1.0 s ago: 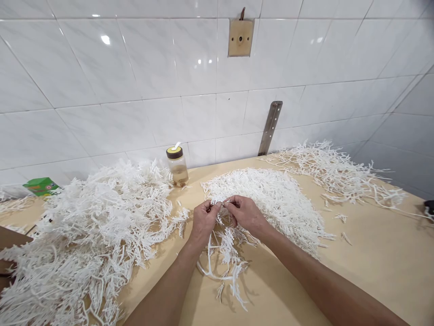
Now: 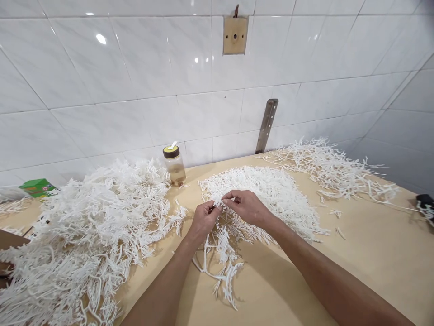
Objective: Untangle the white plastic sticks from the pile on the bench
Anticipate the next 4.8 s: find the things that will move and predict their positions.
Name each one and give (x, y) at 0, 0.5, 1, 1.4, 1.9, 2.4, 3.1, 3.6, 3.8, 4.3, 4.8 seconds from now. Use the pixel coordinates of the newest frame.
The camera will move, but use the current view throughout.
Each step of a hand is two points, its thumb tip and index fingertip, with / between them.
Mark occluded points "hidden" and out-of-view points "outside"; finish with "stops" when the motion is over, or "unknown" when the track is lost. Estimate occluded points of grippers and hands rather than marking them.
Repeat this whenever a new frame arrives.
left hand: (224, 207)/(222, 213) (222, 204)/(216, 212) (225, 207)/(216, 215) (223, 208)/(216, 216) (220, 206)/(214, 213) (221, 206)/(217, 213) (220, 207)/(214, 216) (221, 205)/(215, 215) (220, 205)/(213, 214) (219, 205)/(213, 214) (230, 211)/(219, 220)
right hand: (226, 200)/(222, 203) (225, 203)/(224, 207) (227, 206)/(228, 211) (228, 206)/(226, 211) (226, 206)/(224, 210) (230, 199)/(227, 200) (227, 207)/(227, 213) (226, 205)/(223, 209) (226, 206)/(224, 210) (225, 206)/(224, 210) (233, 198)/(230, 196)

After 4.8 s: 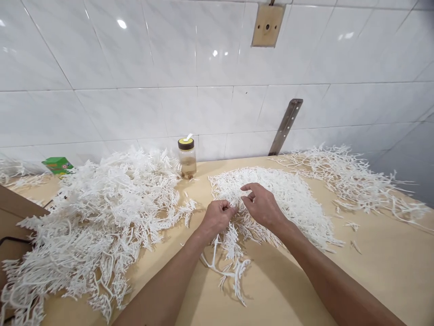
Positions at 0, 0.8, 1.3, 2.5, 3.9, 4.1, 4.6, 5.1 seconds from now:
left hand: (241, 208)/(229, 216) (242, 210)/(238, 211) (243, 211)/(240, 211) (240, 206)/(236, 213) (235, 203)/(230, 209) (233, 202)/(229, 209) (234, 205)/(229, 213) (232, 195)/(227, 203)
right hand: (246, 196)/(242, 193) (241, 202)/(240, 207) (242, 203)/(242, 209) (243, 196)/(239, 198) (240, 196)/(238, 200) (235, 200)/(234, 203) (240, 200)/(238, 204) (238, 192)/(236, 203)

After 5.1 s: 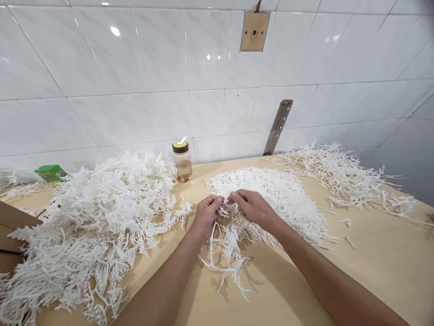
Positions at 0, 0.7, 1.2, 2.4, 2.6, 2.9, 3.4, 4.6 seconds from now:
white branching plastic stick cluster: (229, 242) (229, 246) (231, 248) (229, 229) (228, 228) (227, 228) (229, 231) (229, 234)
left hand: (226, 197)/(222, 205) (218, 195)/(218, 198) (217, 193)/(218, 198) (233, 213)/(237, 210) (229, 204)/(230, 209) (227, 202)/(228, 208) (230, 206)/(228, 209) (231, 200)/(225, 210)
right hand: (233, 193)/(231, 204) (222, 223)/(228, 227) (223, 229)/(224, 231) (237, 191)/(239, 191) (235, 192)/(239, 192) (235, 193)/(238, 192) (232, 192)/(235, 196) (232, 202)/(233, 202)

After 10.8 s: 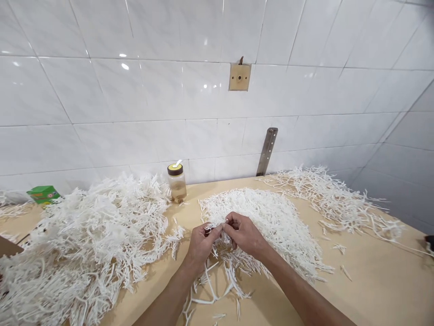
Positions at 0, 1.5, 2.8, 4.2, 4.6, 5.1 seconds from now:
right hand: (223, 225)/(226, 230) (224, 222)/(225, 231) (230, 220)/(228, 221) (228, 224)/(228, 231) (228, 225)/(228, 232) (237, 217)/(237, 217)

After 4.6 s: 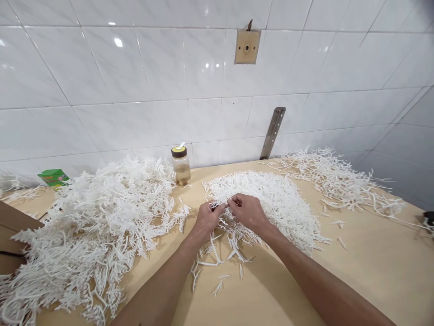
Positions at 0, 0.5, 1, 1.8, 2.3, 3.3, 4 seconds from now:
left hand: (230, 203)/(225, 211) (230, 204)/(227, 206) (229, 205)/(224, 207) (225, 204)/(224, 210) (223, 206)/(222, 213) stops
right hand: (231, 202)/(231, 209) (240, 195)/(240, 195) (229, 204)/(229, 210) (229, 207)/(228, 210) (231, 206)/(229, 211) (228, 206)/(227, 212) (229, 203)/(231, 210)

